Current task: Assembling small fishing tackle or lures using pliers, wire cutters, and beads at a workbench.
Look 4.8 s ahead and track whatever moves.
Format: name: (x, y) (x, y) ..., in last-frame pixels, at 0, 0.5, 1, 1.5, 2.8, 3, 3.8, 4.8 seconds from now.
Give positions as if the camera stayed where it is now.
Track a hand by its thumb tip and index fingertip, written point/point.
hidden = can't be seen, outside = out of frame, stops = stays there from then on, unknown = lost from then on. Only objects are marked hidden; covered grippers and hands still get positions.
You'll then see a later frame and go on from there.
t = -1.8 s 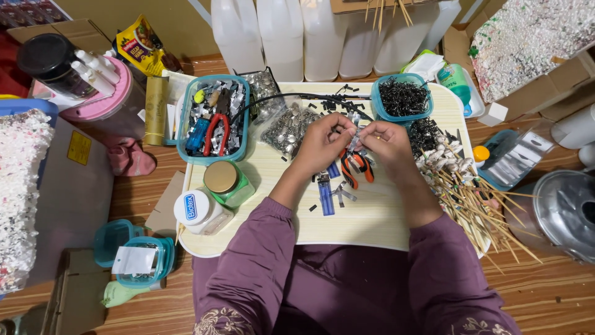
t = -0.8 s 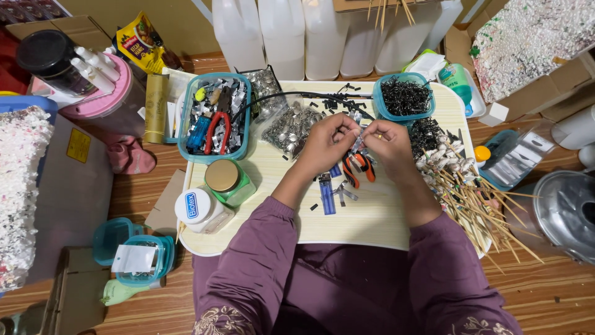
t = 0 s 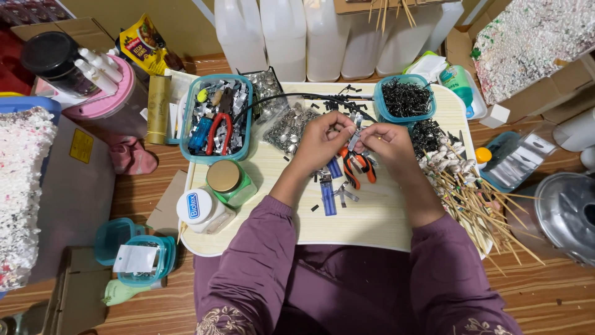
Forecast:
small white glue bottle: hidden hidden (320, 120) (337, 124) (339, 135) stops
left hand: (352, 130)/(353, 124) (316, 118)/(324, 107) (326, 126)/(320, 119) (342, 133)/(338, 121) (343, 144)/(334, 140) (343, 144)/(336, 139) (343, 144)/(337, 136) (342, 143)/(338, 134)

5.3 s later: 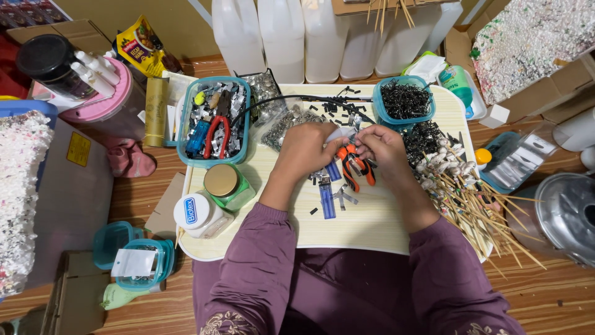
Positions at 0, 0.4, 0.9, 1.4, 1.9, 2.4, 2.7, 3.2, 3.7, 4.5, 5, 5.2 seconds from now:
small white glue bottle: (337, 134) (323, 117) (325, 127) hidden hidden hidden hidden hidden hidden hidden hidden hidden
left hand: (342, 144)/(337, 133) (329, 124)/(325, 116) (330, 138)/(326, 123) (344, 132)/(347, 128) (344, 131)/(347, 131) (344, 128)/(345, 129) (347, 130)/(346, 132) (347, 140)/(354, 144) (344, 130)/(346, 133) (346, 126)/(346, 130) (351, 131)/(351, 134) (353, 135)/(354, 141)
right hand: (361, 137)/(357, 136) (361, 134)/(356, 135) (361, 132)/(356, 135) (361, 134)/(357, 137) (361, 131)/(357, 134) (360, 138)/(358, 132) (359, 139)/(356, 136) (361, 143)/(359, 136) (364, 136)/(356, 120) (356, 137)/(355, 132) (359, 136)/(358, 134) (362, 138)/(360, 137)

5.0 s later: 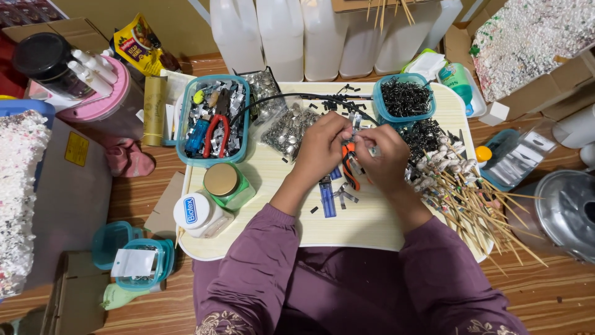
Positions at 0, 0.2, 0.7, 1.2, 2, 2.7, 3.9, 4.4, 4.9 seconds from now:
left hand: (351, 130)/(351, 134) (353, 134)/(354, 141) (349, 130)/(350, 134) (348, 126)/(346, 131) (352, 129)/(350, 135) (351, 132)/(351, 137) (322, 129)/(321, 131) (328, 133)/(328, 131) (332, 106)/(332, 104)
right hand: (359, 136)/(358, 134) (362, 138)/(360, 136) (369, 135)/(361, 119) (359, 144)/(352, 138) (360, 138)/(357, 136) (361, 138)/(364, 128) (340, 146)/(338, 139) (354, 136)/(354, 131) (359, 130)/(358, 124)

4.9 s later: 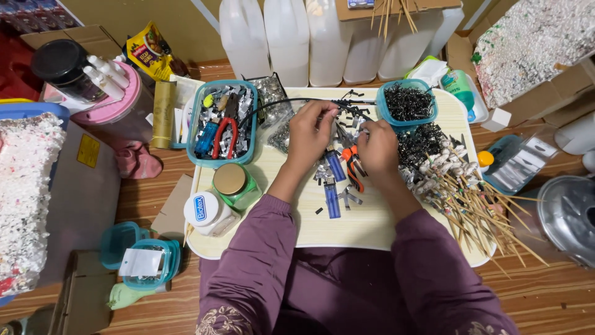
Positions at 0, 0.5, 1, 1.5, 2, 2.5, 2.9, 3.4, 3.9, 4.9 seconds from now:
right hand: (363, 134)/(361, 128) (348, 121)/(345, 118) (342, 118)/(341, 118) (355, 124)/(352, 118) (352, 126)/(349, 119) (353, 124)/(350, 119) (356, 122)/(351, 117) (351, 123)/(348, 116) (350, 122)/(347, 116) (328, 162)/(342, 157)

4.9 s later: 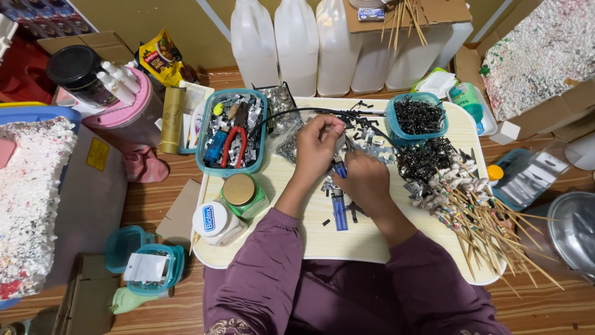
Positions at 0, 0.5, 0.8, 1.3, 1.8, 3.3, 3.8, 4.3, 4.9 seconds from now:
blue lighter: (340, 169) (362, 157) (361, 146) (359, 153) stops
small metal tackle piece: (345, 126) (341, 126) (348, 125) (352, 127) stops
right hand: (335, 174)/(350, 169) (366, 144)/(357, 145) (361, 142)/(355, 133) (366, 129)/(346, 155) (363, 137)/(347, 157) stops

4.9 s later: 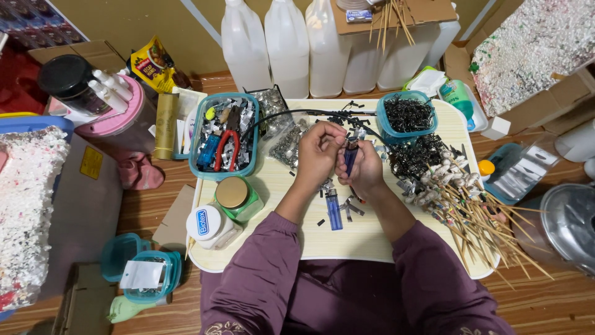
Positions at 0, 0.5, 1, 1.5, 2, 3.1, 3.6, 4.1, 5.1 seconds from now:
orange-handled pliers: hidden hidden hidden (357, 191) (351, 166) (360, 163) stops
blue lighter: (351, 156) (350, 156) (350, 157) (346, 156) (334, 177) stops
small metal tackle piece: (347, 133) (347, 133) (346, 133) (329, 127) (334, 130) (326, 124) (329, 124) (333, 128) (332, 130)
left hand: (340, 134)/(341, 134) (341, 134)/(341, 135) (341, 133)/(341, 134) (321, 124)/(323, 124) (332, 128)/(333, 129) (317, 125)/(319, 126) (323, 126)/(325, 126) (327, 130)/(330, 131) (326, 130)/(330, 132)
right hand: (355, 139)/(340, 158) (355, 139)/(341, 159) (355, 139)/(339, 159) (337, 161)/(345, 155) (345, 174)/(364, 175) (352, 171)/(358, 183) (346, 171)/(350, 175) (346, 171)/(353, 182) (347, 173)/(353, 186)

